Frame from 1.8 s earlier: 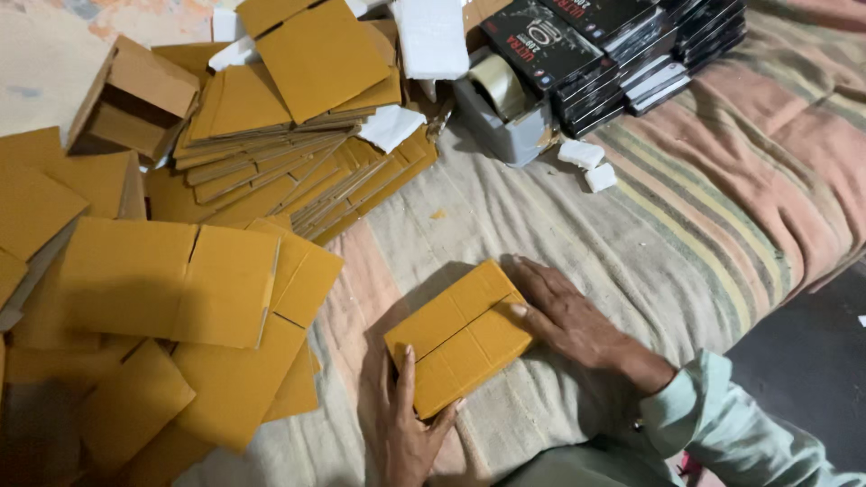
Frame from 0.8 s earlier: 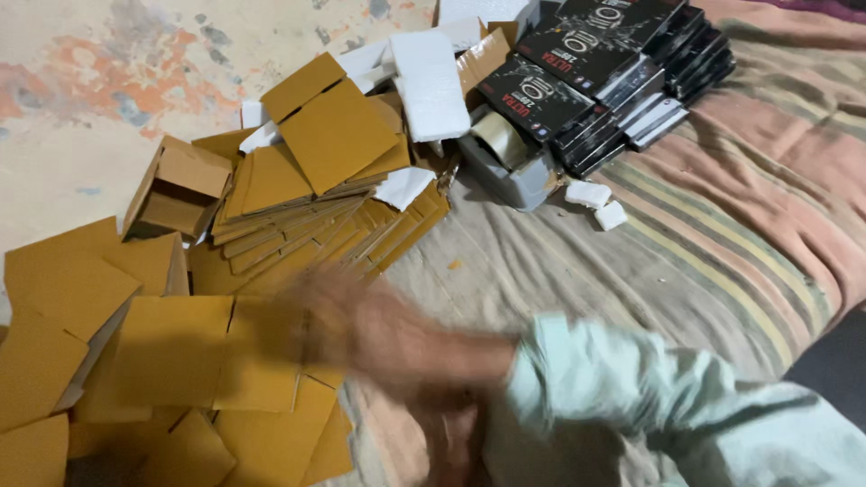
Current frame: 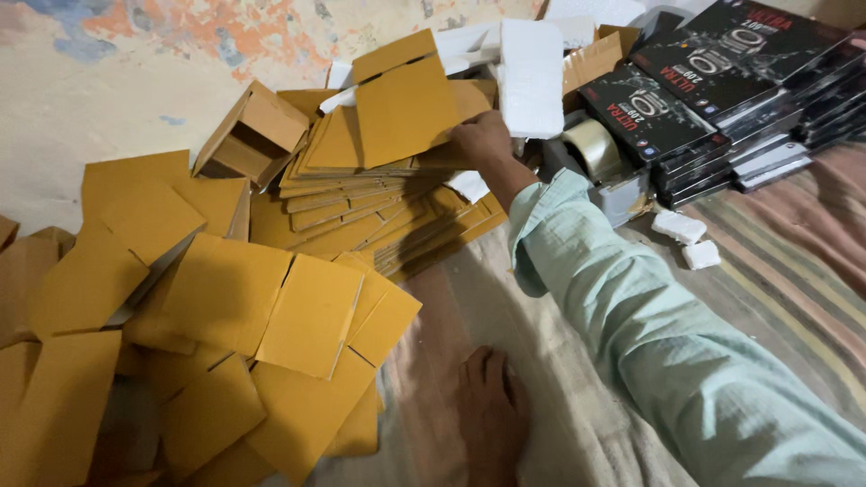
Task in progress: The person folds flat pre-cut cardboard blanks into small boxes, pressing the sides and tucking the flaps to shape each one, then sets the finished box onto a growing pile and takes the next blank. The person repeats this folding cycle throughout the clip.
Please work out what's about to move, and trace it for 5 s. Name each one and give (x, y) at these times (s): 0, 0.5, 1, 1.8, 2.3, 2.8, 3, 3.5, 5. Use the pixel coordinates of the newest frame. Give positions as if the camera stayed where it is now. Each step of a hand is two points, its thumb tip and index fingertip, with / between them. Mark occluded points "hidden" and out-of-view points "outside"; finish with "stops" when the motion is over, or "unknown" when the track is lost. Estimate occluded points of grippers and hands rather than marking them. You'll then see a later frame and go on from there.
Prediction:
yellow foldable cardboard box blank: (403, 100) (443, 268) (469, 418) (497, 400) (492, 418) (521, 407) (529, 423) (538, 420) (525, 410)
left hand: (512, 375)/(501, 355) (417, 385)/(408, 351) (385, 455)/(381, 427) (424, 394)/(426, 347) outside/(396, 421) (487, 484)/(470, 407) (476, 452)/(448, 415) (480, 484)/(448, 391) (483, 392)/(458, 358)
right hand: (436, 123)/(452, 122) (576, 222)/(571, 223) (586, 394)/(572, 373) (604, 411)/(580, 356) (556, 329)/(508, 284) (571, 367)/(556, 314) (603, 343)/(567, 348) (478, 440)/(480, 367) (506, 409)/(502, 355)

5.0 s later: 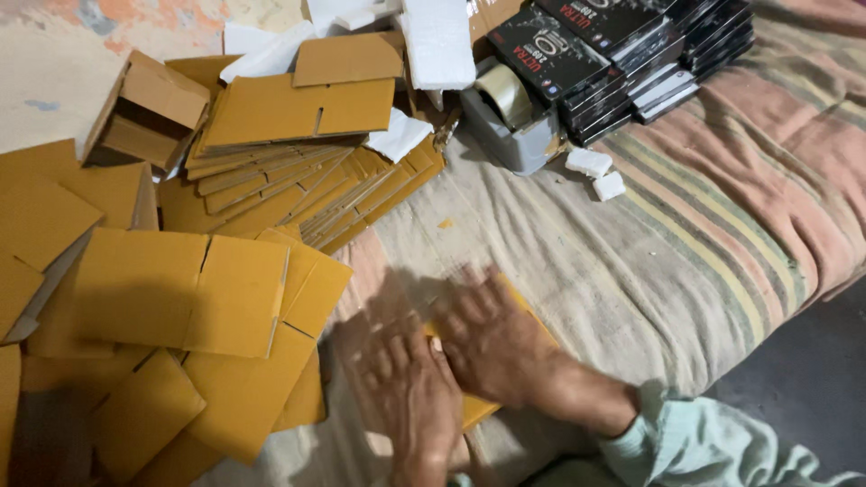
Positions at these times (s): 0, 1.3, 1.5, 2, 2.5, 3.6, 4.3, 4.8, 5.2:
yellow foldable cardboard box blank: (467, 354) (444, 343) (456, 349) (455, 357) (457, 361) (476, 366) (467, 375) (453, 370) (460, 367)
left hand: (428, 346)/(401, 319) (435, 407)/(389, 356) (449, 424)/(414, 355) (418, 406)/(408, 379) (419, 389)/(367, 360) (474, 356)/(448, 320) (429, 356)/(424, 350) (443, 388)/(417, 354) (472, 429)/(430, 383)
right hand: (451, 358)/(443, 309) (526, 345)/(486, 287) (515, 342)/(482, 311) (518, 336)/(507, 328) (519, 336)/(518, 274) (472, 340)/(480, 283) (428, 345)/(436, 329) (456, 345)/(467, 296) (504, 407)/(483, 337)

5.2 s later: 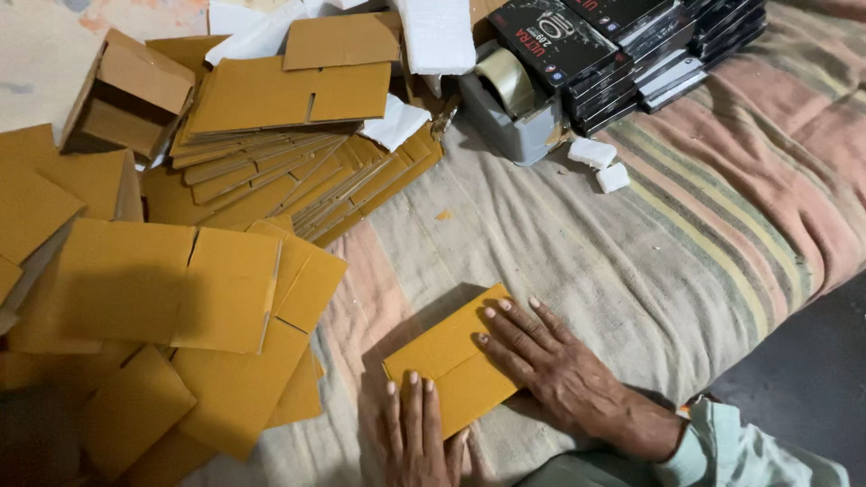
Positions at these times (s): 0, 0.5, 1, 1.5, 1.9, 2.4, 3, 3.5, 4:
left hand: (469, 423)/(427, 378) (471, 425)/(417, 365) (478, 409)/(414, 361) (424, 340)/(411, 336) (420, 337)/(411, 326) (416, 334)/(407, 325) (445, 347)/(420, 317) (436, 352)/(399, 320) (432, 352)/(394, 322)
right hand: (501, 402)/(481, 332) (527, 378)/(501, 315) (497, 396)/(494, 315) (479, 322)/(481, 300) (466, 316)/(479, 304) (472, 309)/(481, 297) (450, 352)/(437, 311) (447, 349)/(443, 294) (438, 352)/(438, 298)

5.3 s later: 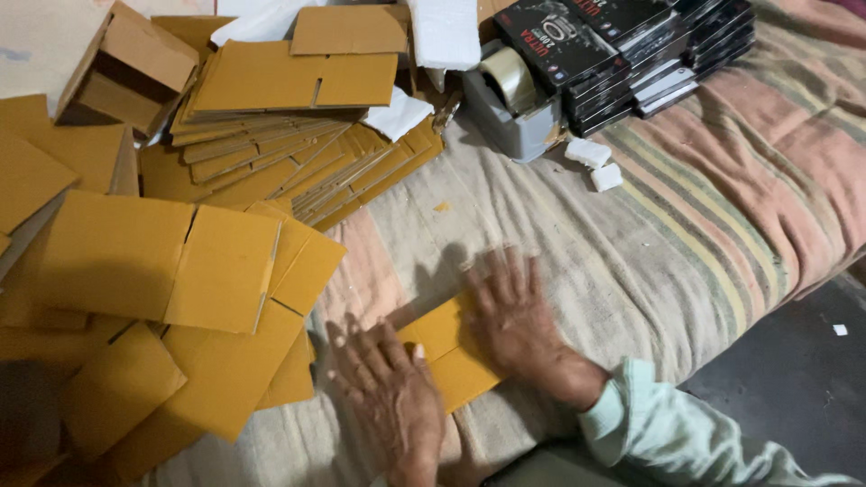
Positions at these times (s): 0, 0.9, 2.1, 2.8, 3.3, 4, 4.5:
left hand: (420, 352)/(379, 322) (415, 368)/(380, 336) (427, 327)/(410, 311) (423, 351)/(391, 320) (423, 343)/(393, 315) (412, 349)/(385, 319) (405, 337)/(380, 318)
right hand: (466, 319)/(472, 266) (479, 331)/(482, 280) (439, 329)/(443, 301) (463, 328)/(463, 282) (474, 315)/(470, 270) (463, 324)/(463, 277) (469, 302)/(472, 274)

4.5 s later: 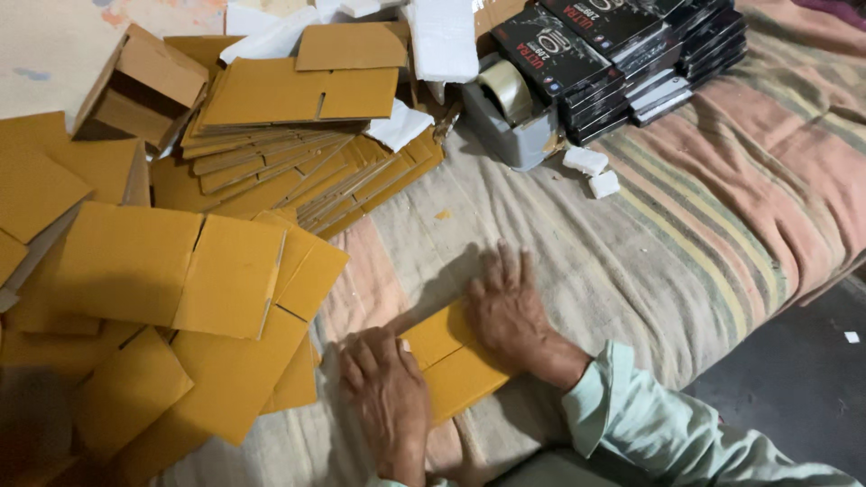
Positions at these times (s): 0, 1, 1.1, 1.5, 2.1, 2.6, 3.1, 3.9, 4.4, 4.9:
left hand: (407, 344)/(383, 325) (412, 365)/(381, 334) (433, 358)/(401, 329) (421, 356)/(386, 326) (426, 353)/(396, 322) (428, 358)/(402, 324) (432, 357)/(402, 328) (428, 351)/(399, 322) stops
right hand: (471, 309)/(474, 281) (481, 320)/(483, 273) (453, 351)/(456, 300) (463, 330)/(469, 279) (486, 325)/(472, 276) (476, 321)/(470, 283) (472, 334)/(471, 286) (460, 333)/(472, 295) (470, 318)/(470, 291) (476, 323)/(469, 285)

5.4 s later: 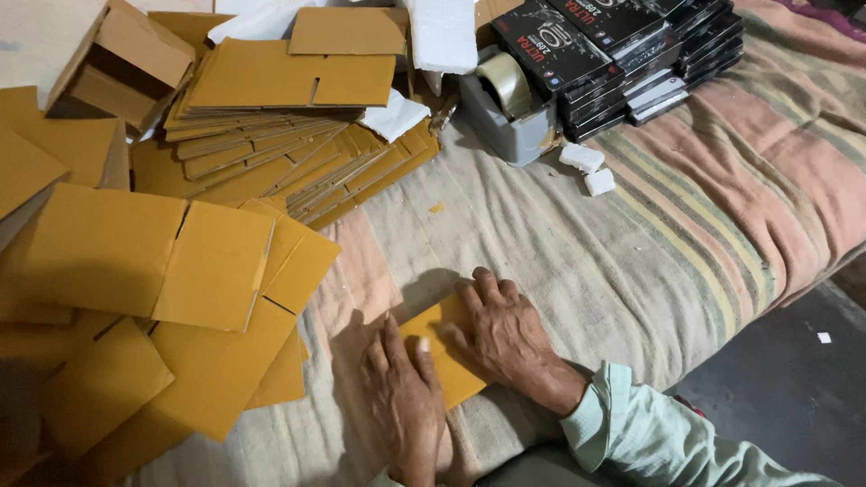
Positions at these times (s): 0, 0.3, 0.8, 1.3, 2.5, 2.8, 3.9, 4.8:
yellow foldable cardboard box blank: (447, 348) (448, 349) (447, 347) (443, 345) (437, 341) (430, 325) (442, 360) (446, 368)
left hand: (422, 343)/(387, 318) (416, 347)/(388, 317) (414, 345)/(376, 315) (416, 362)/(386, 326) (403, 356)/(364, 339) (400, 367)/(341, 328) (402, 351)/(387, 347) (412, 359)/(390, 323)
right hand: (454, 333)/(464, 286) (465, 315)/(461, 282) (471, 312)/(468, 270) (487, 323)/(478, 278) (472, 317)/(482, 269) (481, 325)/(474, 246) (455, 320)/(464, 290) (452, 327)/(460, 313)

